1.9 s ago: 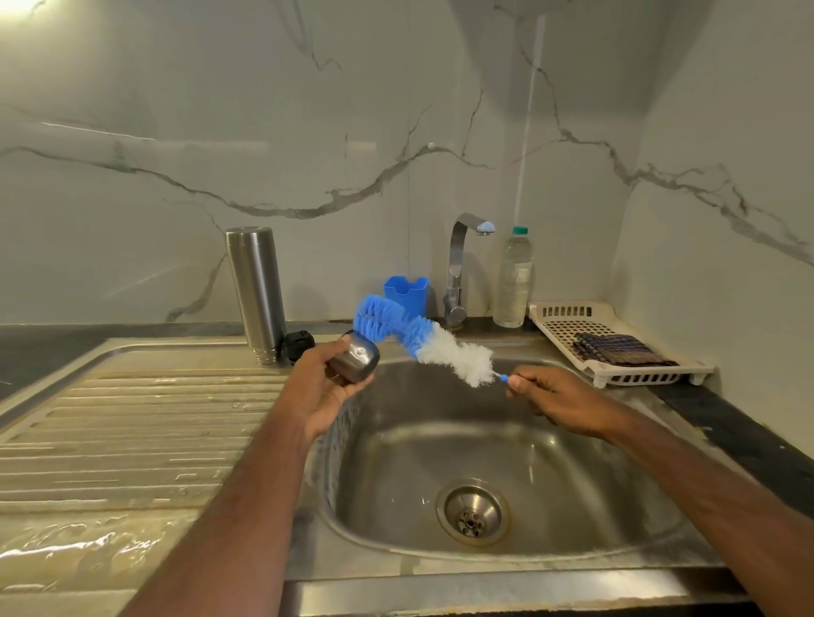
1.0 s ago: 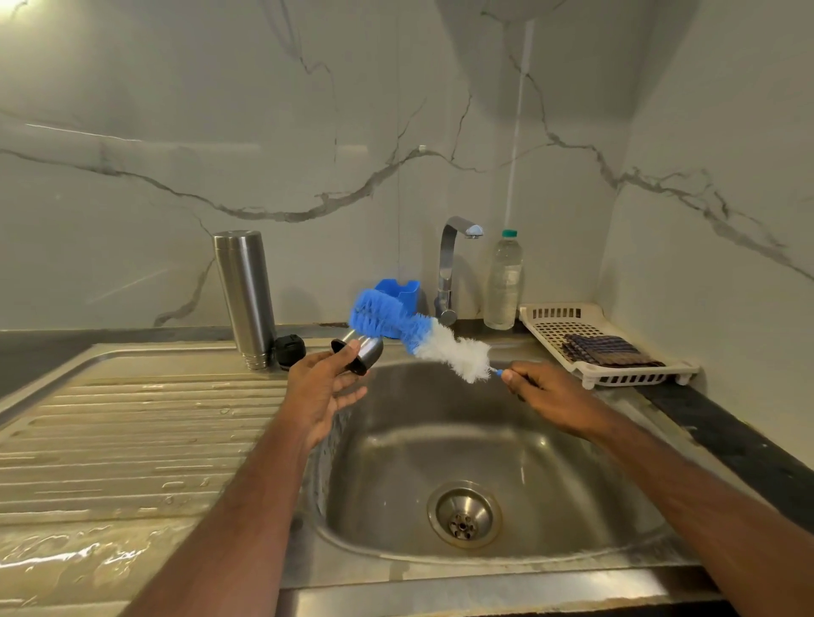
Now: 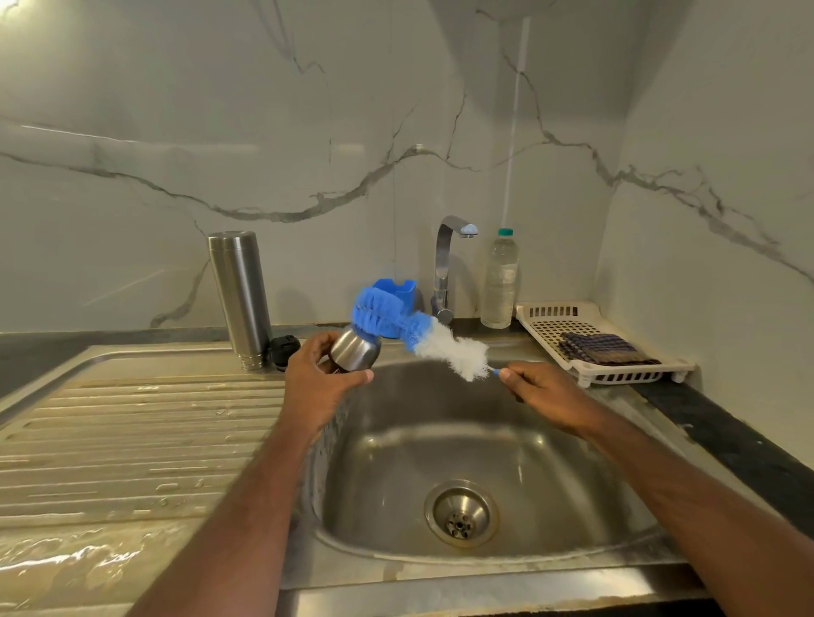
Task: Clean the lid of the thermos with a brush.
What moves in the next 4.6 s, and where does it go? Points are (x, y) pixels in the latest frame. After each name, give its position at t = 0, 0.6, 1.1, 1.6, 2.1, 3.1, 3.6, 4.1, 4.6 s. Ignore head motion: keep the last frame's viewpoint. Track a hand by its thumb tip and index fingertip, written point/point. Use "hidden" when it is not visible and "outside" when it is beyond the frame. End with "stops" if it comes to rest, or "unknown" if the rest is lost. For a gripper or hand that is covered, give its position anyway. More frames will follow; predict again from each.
steel thermos cup lid: (354, 350) (353, 348) (360, 348) (353, 358) (363, 356) (351, 354) (345, 358) (365, 339) (339, 336)
left hand: (374, 379)/(344, 338) (374, 378)/(346, 337) (381, 373)/(354, 340) (375, 372)/(350, 356) (388, 371)/(368, 350) (379, 376)/(354, 353) (374, 380)/(341, 345) (367, 341)/(370, 340) (339, 335)/(345, 339)

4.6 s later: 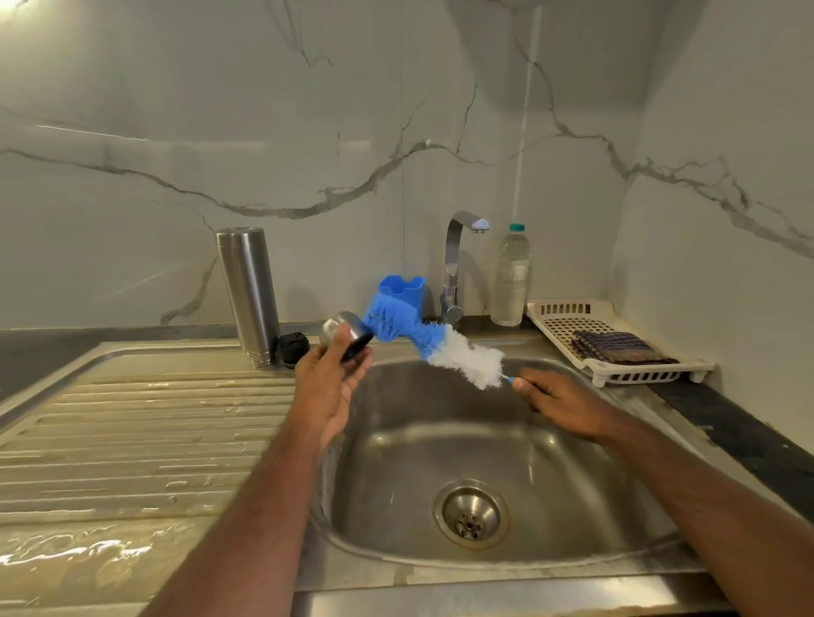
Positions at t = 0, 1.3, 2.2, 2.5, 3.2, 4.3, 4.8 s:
blue and white bottle brush: (467, 357) (456, 359) (455, 359) (451, 362) (450, 362) (452, 364) (467, 365)
steel thermos cup lid: (347, 333) (362, 353) (353, 346) (361, 341) (370, 359) (365, 359) (349, 354)
left hand: (348, 332)/(353, 336) (388, 364)/(362, 348) (352, 340)/(358, 337) (366, 333)/(368, 332) (391, 378)/(366, 347) (399, 370)/(371, 352) (383, 370)/(343, 332)
right hand: (512, 380)/(526, 402) (503, 377)/(519, 399) (500, 383)/(517, 408) (495, 391)/(512, 414) (495, 385)/(511, 409) (499, 383)/(514, 402) (517, 376)/(530, 390)

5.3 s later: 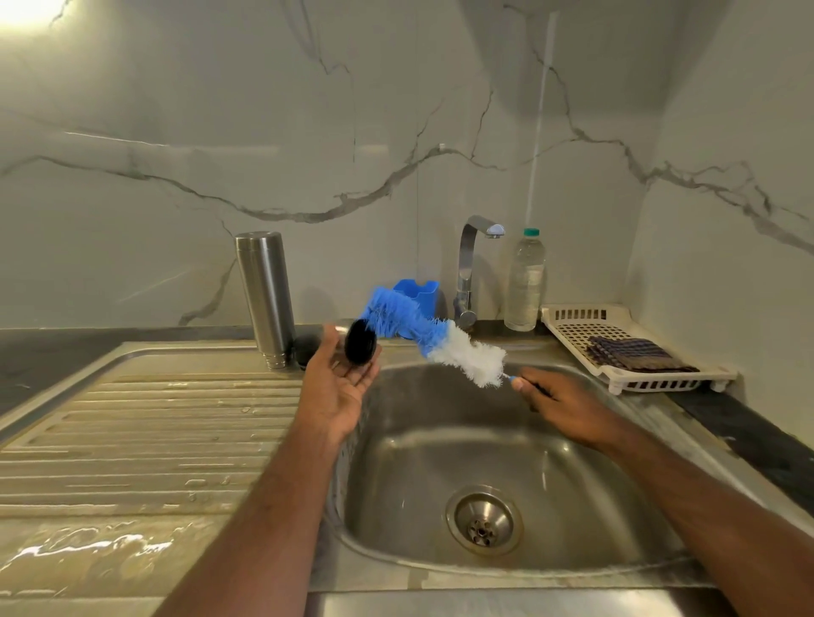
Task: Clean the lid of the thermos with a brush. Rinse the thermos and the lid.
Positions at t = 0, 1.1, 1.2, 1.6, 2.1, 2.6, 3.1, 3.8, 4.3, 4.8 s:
blue and white bottle brush: (469, 355) (434, 348) (439, 344) (435, 349) (447, 342) (455, 362) (455, 365) (596, 353) outside (673, 334)
steel thermos cup lid: (355, 343) (341, 334) (345, 326) (350, 318) (361, 332) (358, 353) (361, 347) (353, 355) stops
left hand: (339, 330)/(358, 342) (364, 353)/(333, 327) (363, 338)/(337, 323) (358, 314)/(345, 320) (371, 345)/(357, 322) (364, 359)/(348, 342) (370, 353)/(354, 329) (521, 415)/(505, 415) (699, 487)/(681, 489) (528, 374)/(514, 372)
right hand: (515, 383)/(532, 406) (484, 360)/(486, 363) (491, 353)/(489, 348) (479, 369)/(483, 387) (486, 368)/(492, 391) (493, 380)/(501, 401) (496, 382)/(503, 402) (672, 398)/(672, 404) outside (788, 360)/(787, 341)

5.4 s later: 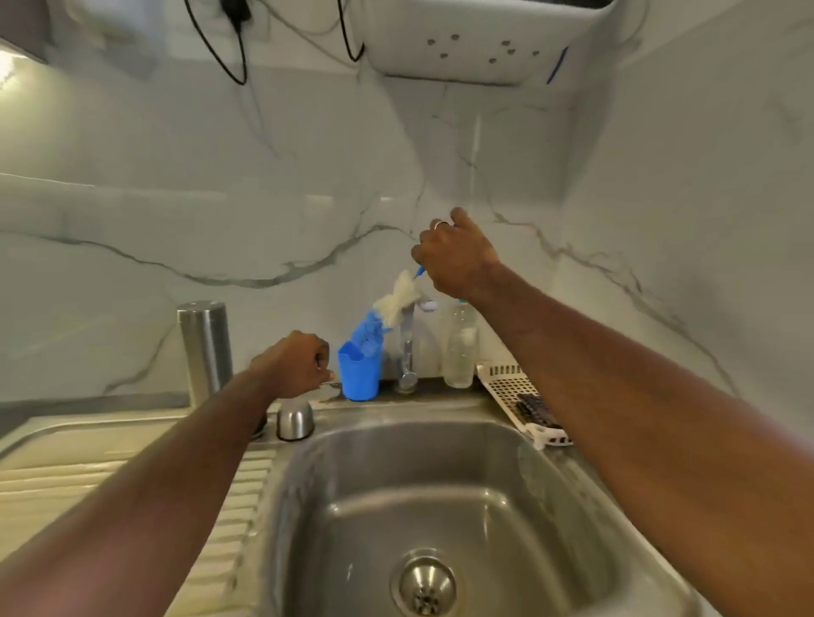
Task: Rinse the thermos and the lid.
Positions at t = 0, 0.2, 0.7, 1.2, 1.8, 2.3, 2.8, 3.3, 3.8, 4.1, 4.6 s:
blue and white bottle brush: (398, 296) (380, 311) (378, 321) stops
steel thermos body: (207, 354) (207, 354) (207, 354) (207, 354) (207, 354) (201, 376) (227, 356) (404, 408) (437, 419) (434, 428) (430, 431)
chrome faucet handle: (407, 379) (407, 379) (407, 379) (407, 379) (407, 379) (407, 379) (407, 379) (407, 379) (408, 357) stops
left hand: (328, 373)/(317, 373) (339, 382)/(336, 368) (356, 401)/(359, 365) (354, 391)/(359, 362) (261, 361)/(238, 375) (159, 399)/(129, 418) (182, 431)/(155, 382) (351, 382)/(349, 375) (413, 348)/(410, 356) stops
right hand: (441, 256)/(430, 257) (413, 262)/(407, 268) (400, 278)/(392, 282) (395, 308)/(383, 304) (281, 319)/(276, 303) (153, 347)/(178, 312) (253, 317)/(282, 298) (442, 406)/(445, 408) (430, 407)/(435, 423) (426, 415)/(434, 432) (422, 416)/(433, 437)

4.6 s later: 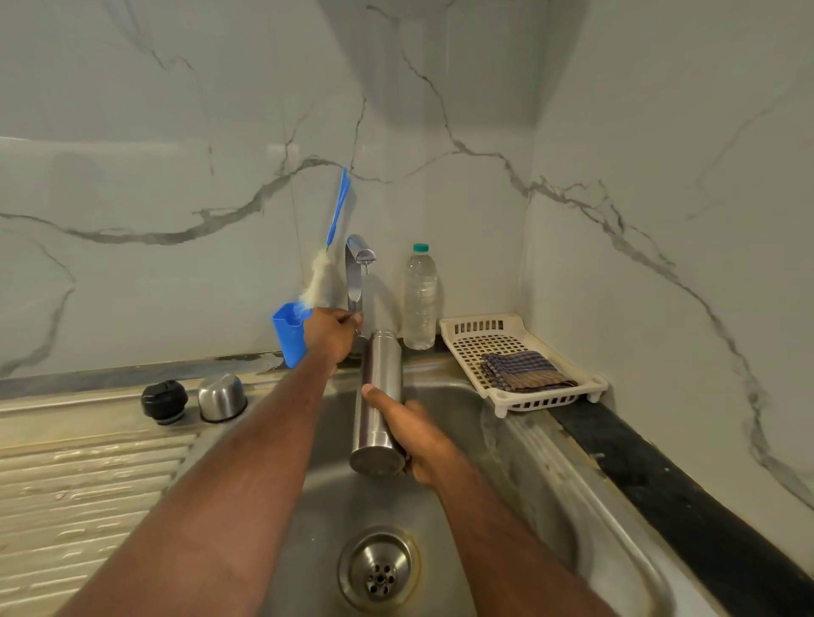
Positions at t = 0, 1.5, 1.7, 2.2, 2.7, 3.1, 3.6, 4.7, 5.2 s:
steel thermos body: (380, 402) (343, 434) (334, 432) (345, 433) (353, 404) (335, 405) (376, 401) (353, 417) (347, 406)
chrome faucet handle: (352, 319) (351, 344) stops
left hand: (358, 313)/(358, 320) (360, 438)/(342, 396) (332, 413)/(341, 425) (351, 430)/(344, 409) (326, 425)/(322, 430) (297, 385)/(269, 388) (345, 388)/(345, 383) (366, 457)/(338, 410) (348, 449)/(331, 397)
right hand: (363, 388)/(378, 411) (350, 352)/(361, 369) (352, 346)/(350, 363) (362, 341)/(354, 365) (393, 338)/(390, 355) (378, 387)/(383, 381) (351, 398)/(374, 383) (343, 364)/(376, 362) (343, 370)/(350, 342)

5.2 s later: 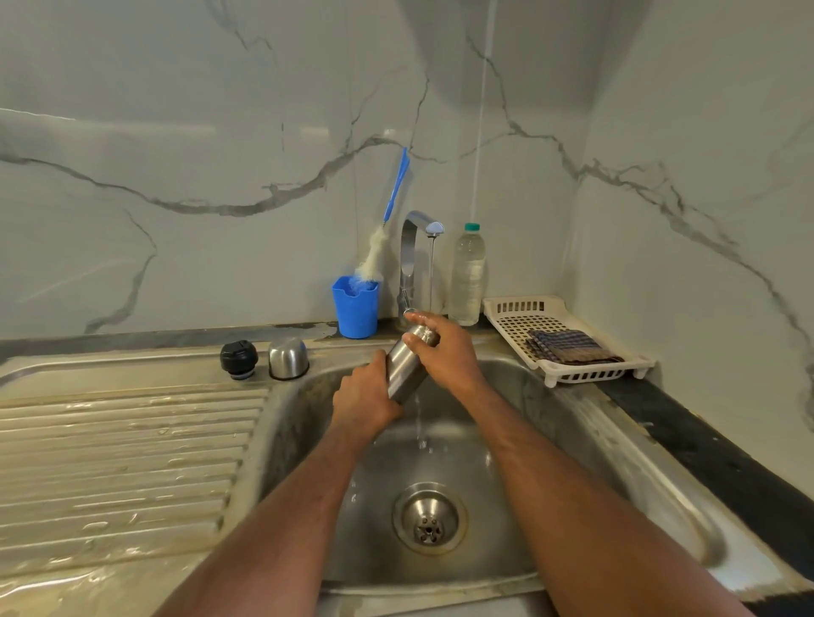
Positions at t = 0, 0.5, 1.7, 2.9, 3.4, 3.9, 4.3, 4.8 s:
steel thermos body: (399, 373) (416, 385) (405, 386) (411, 390) (414, 365) (425, 356) (443, 345) (417, 356)
left hand: (406, 409)/(389, 362) (429, 382)/(428, 379) (431, 396)/(412, 371) (435, 391)/(416, 367) (428, 390)/(403, 367) (415, 360)/(411, 360) (440, 395)/(416, 366) (393, 358)/(412, 371)
right hand: (404, 336)/(409, 311) (429, 311)/(411, 332) (411, 311)/(429, 320) (399, 332)/(424, 319) (441, 307)/(446, 303) (436, 306)/(436, 321) (457, 303)/(458, 318) (429, 318)/(458, 303)

